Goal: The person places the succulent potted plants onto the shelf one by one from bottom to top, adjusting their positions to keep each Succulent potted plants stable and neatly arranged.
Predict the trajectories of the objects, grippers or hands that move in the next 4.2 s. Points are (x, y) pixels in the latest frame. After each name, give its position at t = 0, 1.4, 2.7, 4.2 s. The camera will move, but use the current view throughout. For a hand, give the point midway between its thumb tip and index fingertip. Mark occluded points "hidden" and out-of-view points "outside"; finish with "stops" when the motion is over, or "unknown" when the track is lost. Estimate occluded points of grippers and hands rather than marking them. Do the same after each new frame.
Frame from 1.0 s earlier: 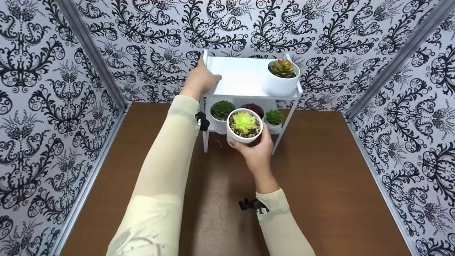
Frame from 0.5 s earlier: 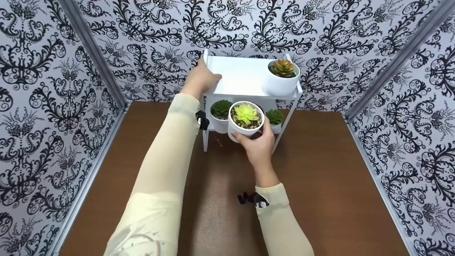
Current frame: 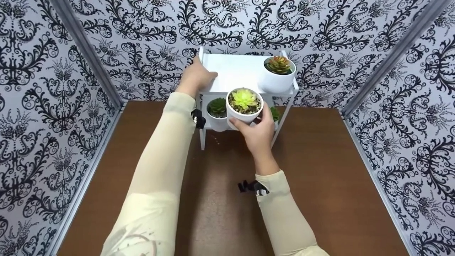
lime green succulent in white pot: (244, 107) (249, 82) (246, 75) (246, 73)
right hand: (245, 109) (249, 88) (248, 81) (247, 81)

